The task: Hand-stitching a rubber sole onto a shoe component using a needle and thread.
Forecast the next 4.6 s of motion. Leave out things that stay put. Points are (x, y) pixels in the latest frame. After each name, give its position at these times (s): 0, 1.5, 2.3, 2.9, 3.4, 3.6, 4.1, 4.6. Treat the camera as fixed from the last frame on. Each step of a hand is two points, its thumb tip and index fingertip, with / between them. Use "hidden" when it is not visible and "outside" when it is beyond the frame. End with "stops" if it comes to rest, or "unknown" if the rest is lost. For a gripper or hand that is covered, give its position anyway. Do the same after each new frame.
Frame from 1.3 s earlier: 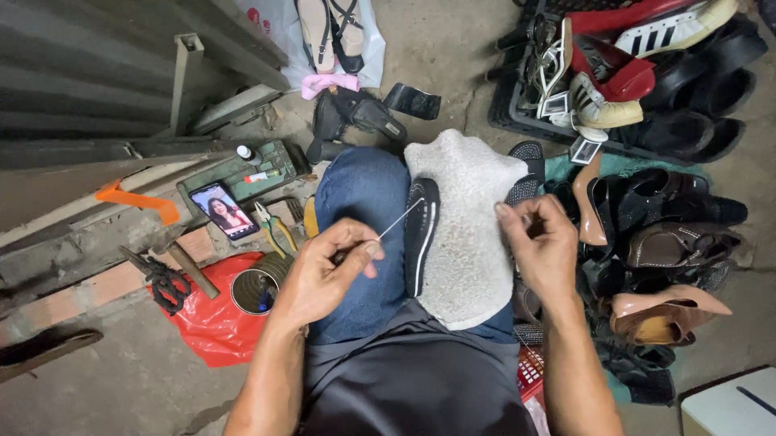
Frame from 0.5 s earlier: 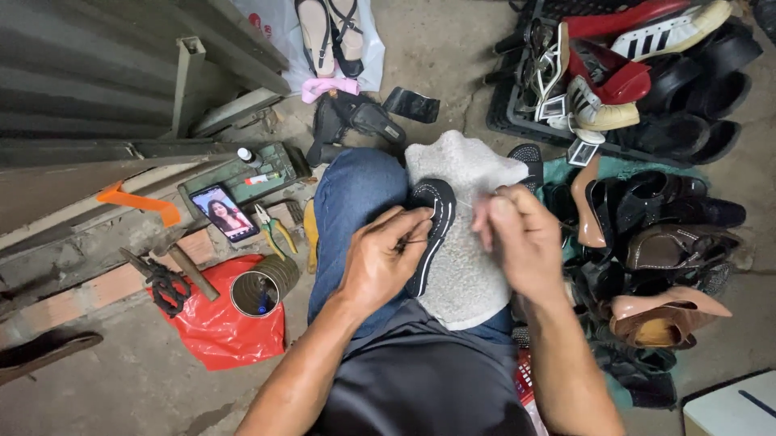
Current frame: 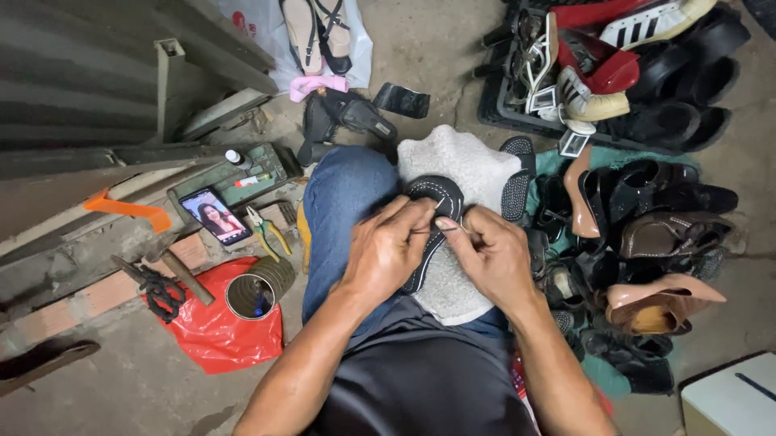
black sandal with white-stitched rubber sole: (430, 230) (418, 232) (403, 235) (400, 240) (409, 237) (409, 237) (409, 237) (415, 235)
wooden-handled stitching awl: (418, 219) (400, 218) hidden hidden (317, 209) (326, 215) (374, 221) (401, 213)
white thread: (439, 203) hidden hidden hidden (369, 197) (373, 192) (425, 202) (423, 204)
left hand: (427, 216)/(437, 211) (383, 228)/(409, 219) (378, 208)/(399, 199) (392, 206)/(390, 211) (355, 222)/(309, 223) (353, 224)/(318, 225) (393, 222)/(400, 210) (411, 196)/(411, 190)
right hand: (442, 224)/(468, 250) (425, 218)/(451, 230) (479, 185)/(490, 168) (439, 201)/(429, 192) (440, 224)/(440, 206) (441, 235)/(436, 242) (431, 242)/(445, 203) (415, 233)/(439, 223)

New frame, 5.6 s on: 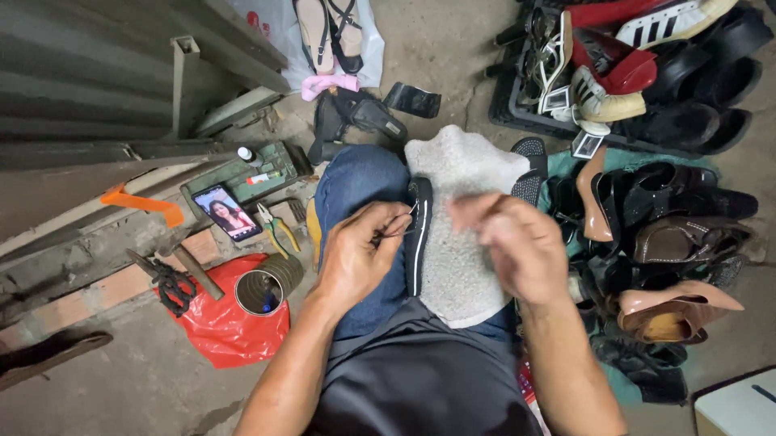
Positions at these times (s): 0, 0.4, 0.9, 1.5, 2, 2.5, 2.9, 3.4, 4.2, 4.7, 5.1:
black sandal with white-stitched rubber sole: (417, 237) (419, 238) (426, 230) (474, 256) (475, 259) (436, 236) (428, 243) (432, 266) (427, 271) stops
wooden-handled stitching awl: (381, 236) (390, 242) (398, 227) (463, 227) (466, 225) (402, 214) (402, 213) (398, 215) (392, 218) (343, 232) (383, 235)
white thread: (412, 212) (437, 220) hidden hidden hidden hidden hidden hidden (428, 210) (390, 210) (402, 213)
left hand: (404, 223)/(407, 216) (409, 226)/(413, 218) (413, 231)/(416, 197) (441, 250)/(465, 235) (442, 244)/(470, 231) (369, 237)/(400, 224) (384, 218)/(414, 212) (400, 212)/(399, 218) (404, 224)/(391, 222) (364, 231)/(355, 245) (394, 238)/(399, 232)
right hand: (495, 219)/(486, 243) (414, 244)/(436, 215) (421, 226)/(442, 229) (488, 230)/(491, 244) (482, 232)/(491, 245) (422, 228)/(435, 213) (413, 229)/(429, 211) (439, 210)/(434, 205) (447, 223)/(440, 191) (471, 265)/(466, 273) (410, 263)/(433, 202)

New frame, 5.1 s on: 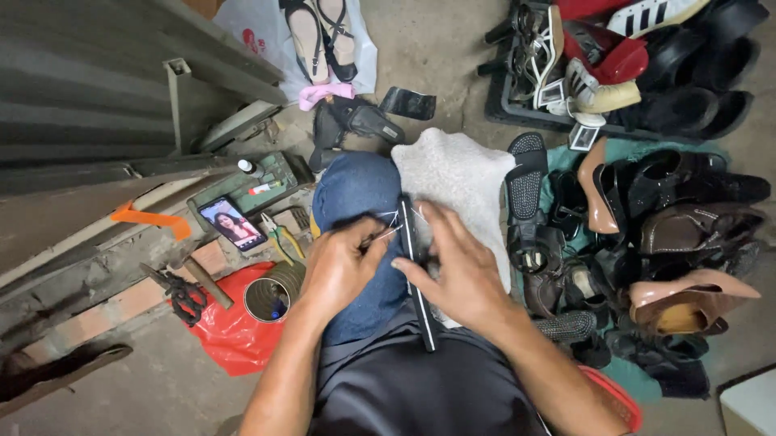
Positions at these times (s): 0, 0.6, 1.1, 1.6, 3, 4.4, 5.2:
black sandal with white-stitched rubber sole: (416, 272) (420, 270) (416, 275) (415, 273) (473, 281) (434, 249) (433, 257)
wooden-handled stitching awl: (373, 240) (395, 221) (368, 246) (368, 250) (438, 231) (360, 255) (360, 255)
white thread: (390, 217) (410, 212) (473, 211) (391, 227) hidden (401, 220) (401, 220)
left hand: (384, 242)/(390, 236) (399, 225)/(399, 219) (384, 249)/(388, 244) (379, 248)/(367, 269) (416, 251)/(443, 236) (223, 239)/(218, 228) (215, 231)/(205, 215)
right hand: (401, 266)/(420, 205) (412, 252)/(427, 220) (539, 192)/(527, 210) (398, 270)/(418, 237) (470, 273)/(475, 244) (434, 268)/(450, 230) (429, 271)/(447, 234)

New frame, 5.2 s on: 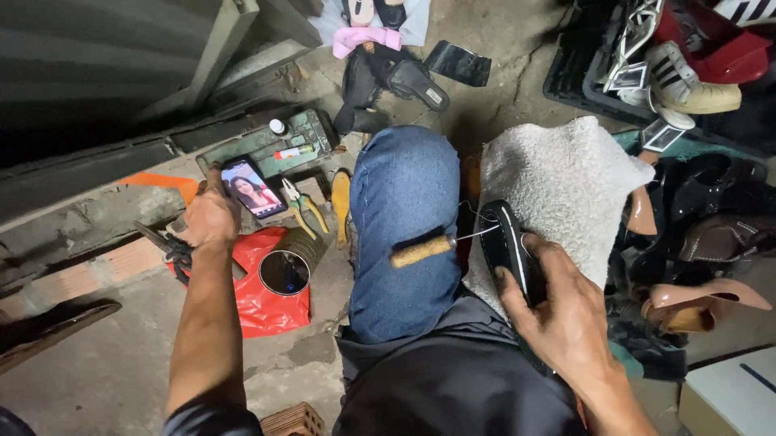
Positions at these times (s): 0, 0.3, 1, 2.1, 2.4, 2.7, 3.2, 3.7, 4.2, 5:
black sandal with white-stitched rubber sole: (512, 264) (510, 266) (516, 270) (494, 309) (492, 305) (494, 308) (496, 305) (494, 307) (484, 301) (491, 292)
wooden-handled stitching awl: (424, 249) (424, 249) (424, 249) hidden hidden hidden hidden (452, 237) (414, 268) (457, 262)
white thread: (470, 212) (470, 212) (470, 212) (510, 223) (509, 248) (499, 238) (494, 219) (463, 232) (520, 247) (462, 222)
left hand: (229, 186)/(217, 166) (232, 187)/(213, 162) (223, 179)/(211, 158) (459, 246)/(460, 241) (458, 244)/(462, 232) (463, 241)/(466, 247) (469, 240)/(467, 247) (482, 256)/(441, 248) (436, 266)/(417, 253) (463, 245)/(466, 237)
right hand: (505, 279)/(531, 240) (505, 282)/(528, 245) (511, 286)/(533, 245) (517, 247)/(535, 207) (527, 282)/(527, 273) (512, 265)/(507, 262) (509, 242)/(502, 230) (517, 250)/(493, 224) (572, 292)/(573, 293) (482, 276)/(508, 224)

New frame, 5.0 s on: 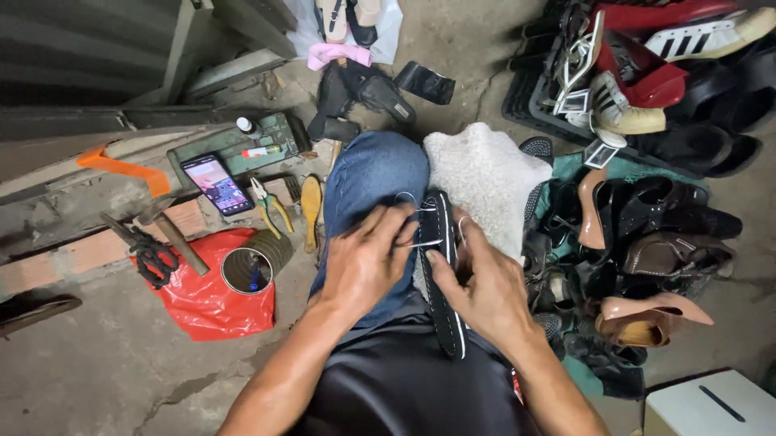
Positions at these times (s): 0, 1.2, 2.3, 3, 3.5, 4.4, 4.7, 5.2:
black sandal with white-stitched rubber sole: (441, 272) (444, 273) (441, 279) (505, 263) (565, 255) (562, 249) (559, 252) (509, 295)
wooden-handled stitching awl: (412, 246) (418, 235) (426, 252) (446, 253) (412, 189) (466, 224) (463, 223) (456, 215)
white thread: (420, 212) (440, 221) (466, 240) (447, 207) hidden hidden hidden hidden
left hand: (414, 225)/(417, 218) (429, 234)/(428, 232) (411, 245)/(426, 214) (443, 240)/(442, 214) (399, 228)/(414, 202) (455, 253)/(476, 235) (450, 253)/(473, 235) (423, 236)/(457, 224)
right hand: (433, 257)/(459, 213) (444, 258)/(462, 221) (523, 276)/(523, 302) (462, 342)/(495, 280) (534, 252)/(543, 241) (541, 252)/(534, 259) (535, 256)/(530, 256) (468, 282)/(494, 245)

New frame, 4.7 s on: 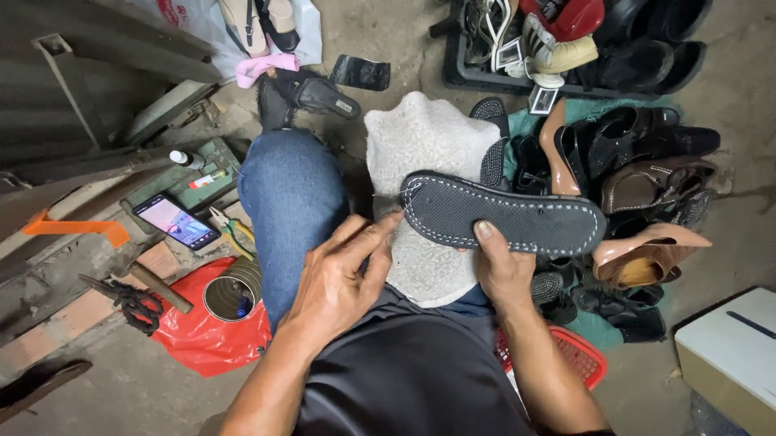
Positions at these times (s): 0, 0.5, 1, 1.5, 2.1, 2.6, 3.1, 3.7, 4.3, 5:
black sandal with white-stitched rubber sole: (502, 216) (457, 271) (413, 290) (403, 298) (397, 285) (381, 276) (376, 274) (386, 272) (392, 269) (393, 268)
wooden-handled stitching awl: (401, 210) (390, 204) (382, 213) hidden hidden (330, 228) (306, 248) (332, 283) (359, 224) (368, 218)
white thread: hidden hidden hidden (436, 239) (404, 220) (350, 219) (341, 213) (360, 241) (372, 213) (377, 206)
left hand: (385, 242)/(404, 220) (355, 232)/(387, 212) (354, 238)/(375, 207) (365, 231)/(386, 226) (360, 224)/(370, 233) (352, 237)/(316, 235) (321, 249)/(320, 263) (349, 285)/(353, 279) (347, 227)/(345, 236) (358, 220)/(369, 204)
right hand: (484, 225)/(480, 227) (421, 266)/(435, 224) (476, 249)/(495, 268) (440, 262)/(431, 255) (411, 235)/(402, 206) (406, 238)/(373, 215) (440, 274)/(451, 281) (377, 265)/(386, 211) (394, 260)/(411, 258) (393, 260)/(413, 262)

